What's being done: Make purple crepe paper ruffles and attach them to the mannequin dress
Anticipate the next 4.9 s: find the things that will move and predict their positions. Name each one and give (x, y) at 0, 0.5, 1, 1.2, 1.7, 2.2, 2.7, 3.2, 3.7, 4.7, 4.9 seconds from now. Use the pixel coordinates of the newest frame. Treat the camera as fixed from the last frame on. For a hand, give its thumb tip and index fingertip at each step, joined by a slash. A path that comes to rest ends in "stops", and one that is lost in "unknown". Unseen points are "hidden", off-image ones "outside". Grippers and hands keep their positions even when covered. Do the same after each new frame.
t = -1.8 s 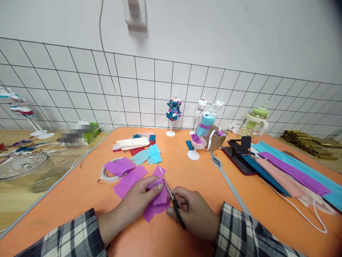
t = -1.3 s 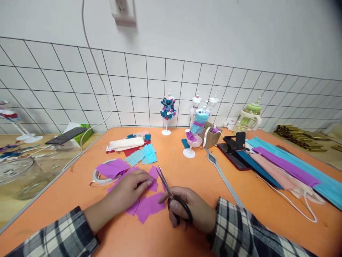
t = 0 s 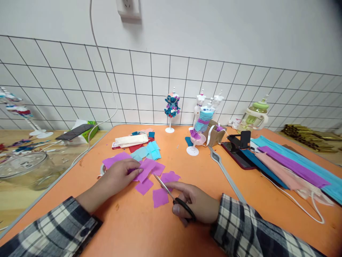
black-handled scissors: (175, 200) (173, 202) (174, 196) (176, 190) (176, 192) (175, 201) (173, 203) stops
purple crepe paper strip: (146, 170) (143, 160) (141, 170) (145, 182) (143, 177) (150, 170) (156, 176) (154, 177) (155, 177) stops
left hand: (143, 169)/(143, 174) (142, 162)/(142, 168) (141, 164)/(142, 169) (148, 196)/(154, 177) (149, 171)/(149, 175) (154, 172)/(152, 173) (156, 180)/(159, 167) (157, 179)/(160, 166) (156, 178)/(151, 188) (160, 179)/(155, 189) (160, 181)/(157, 189)
right hand: (170, 214)/(163, 188) (167, 213)/(165, 185) (167, 207)/(164, 187) (169, 198)/(167, 184) (168, 200)/(166, 188) (168, 208)/(169, 202) (169, 219)/(167, 211) (168, 216)/(168, 212) stops

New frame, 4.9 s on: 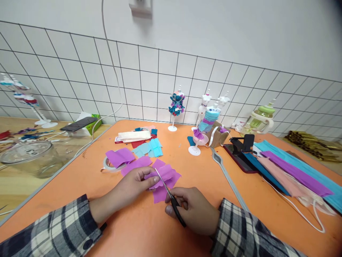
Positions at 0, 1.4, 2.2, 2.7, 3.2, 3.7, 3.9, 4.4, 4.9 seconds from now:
black-handled scissors: (172, 198) (173, 200) (181, 182) (180, 183) (179, 187) (173, 195) (173, 198) stops
purple crepe paper strip: (159, 176) (156, 185) (158, 185) (158, 185) (158, 185) (158, 185) hidden hidden hidden
purple crepe paper strip: (137, 165) (137, 165) (142, 167) (142, 166) (148, 162) (147, 155) (152, 161) (158, 167) (159, 168)
left hand: (162, 178)/(158, 185) (163, 182)/(158, 192) (147, 171)/(143, 171) (139, 168)/(141, 170) (143, 156)/(148, 160) (149, 163)/(150, 160) (154, 169)/(154, 167) (159, 175)/(156, 169) (161, 179)/(157, 174)
right hand: (167, 212)/(168, 210) (167, 213)/(166, 208) (172, 189)/(173, 187) (172, 190)/(172, 188) (172, 195)/(169, 189) (168, 210)/(167, 203) (168, 212)/(167, 202) (167, 213)/(166, 204) (166, 212)/(166, 207)

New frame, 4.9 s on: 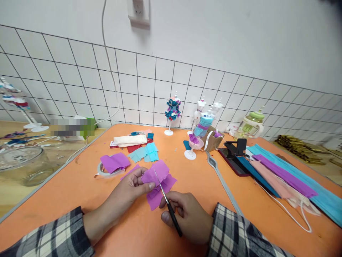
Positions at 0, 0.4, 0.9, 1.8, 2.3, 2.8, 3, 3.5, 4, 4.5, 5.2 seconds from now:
black-handled scissors: (168, 204) (166, 204) (167, 205) (166, 205) (162, 201) (168, 198) (168, 200) (168, 205) (167, 206) (166, 202) (165, 202)
purple crepe paper strip: (156, 174) (155, 175) (154, 177) (152, 176) (146, 171) (154, 175) (153, 180) (150, 173) (154, 175) stops
left hand: (157, 184)/(153, 179) (156, 181)/(154, 182) (156, 181)/(154, 179) (154, 181)/(152, 177) (151, 178)/(147, 164) (149, 172)/(150, 176) (155, 180)/(155, 183) (151, 178)/(152, 168) (157, 182)/(153, 168) (153, 178)/(151, 185) (152, 176)/(149, 184)
right hand: (162, 218)/(162, 213) (161, 222)/(160, 215) (160, 222)/(161, 215) (157, 218)/(158, 214) (157, 216)/(156, 210) (160, 211)/(161, 206) (159, 215)/(159, 208) (163, 223)/(164, 215) (161, 220)/(161, 214) (160, 215)/(160, 210) (159, 217)/(161, 212)

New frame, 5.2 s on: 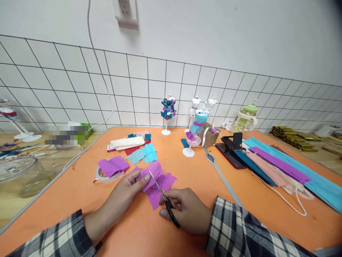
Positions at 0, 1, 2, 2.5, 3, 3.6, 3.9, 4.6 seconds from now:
black-handled scissors: (166, 201) (167, 203) (166, 204) (166, 203) (166, 204) (167, 203) (170, 195) (173, 194)
purple crepe paper strip: (151, 175) (156, 181) (154, 185) (151, 192) (150, 194) (151, 194) (153, 192) (153, 187)
left hand: (151, 176)/(149, 184) (158, 183)/(152, 192) (158, 182)/(151, 200) (158, 183)/(153, 198) (157, 185)/(149, 201) (157, 186)/(150, 201) (157, 185)/(162, 181) (153, 180)/(149, 181)
right hand: (161, 215)/(162, 211) (161, 217)/(164, 215) (160, 220)/(161, 211) (161, 217)/(167, 215) (161, 219)/(165, 216) (160, 218)/(163, 216) (160, 203)/(160, 199) (174, 186)/(160, 199)

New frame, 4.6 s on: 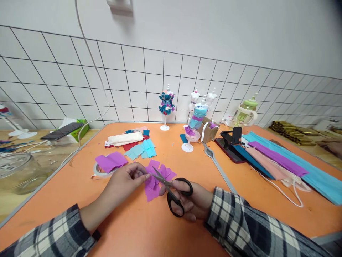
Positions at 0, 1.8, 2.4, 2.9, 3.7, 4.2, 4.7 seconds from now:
black-handled scissors: (172, 188) (175, 179) (175, 184) (177, 183) (167, 202) (166, 205) (166, 200)
wide purple crepe paper piece: hidden (128, 167) (156, 187) (158, 184) (137, 162) (142, 161) (151, 168)
left hand: (152, 175)/(148, 176) (136, 158)/(132, 159) (162, 199)/(159, 177) (155, 178)/(159, 182) (145, 165)/(145, 162) (147, 167)/(141, 158) (149, 170)/(148, 163)
right hand: (173, 181)/(158, 193) (176, 176)/(166, 183) (163, 197)/(169, 185) (165, 193)/(171, 181) (161, 217)/(164, 211) (161, 219)/(163, 214) (160, 215)/(164, 211)

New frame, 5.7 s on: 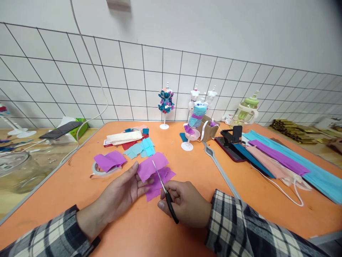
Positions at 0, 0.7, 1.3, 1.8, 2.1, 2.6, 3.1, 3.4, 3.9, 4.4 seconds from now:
left hand: (141, 165)/(147, 168) (144, 166)/(147, 176) (142, 168)/(151, 185) (148, 171)/(142, 152) (147, 172)/(140, 152) (144, 166)/(147, 179) (146, 170)/(145, 171) stops

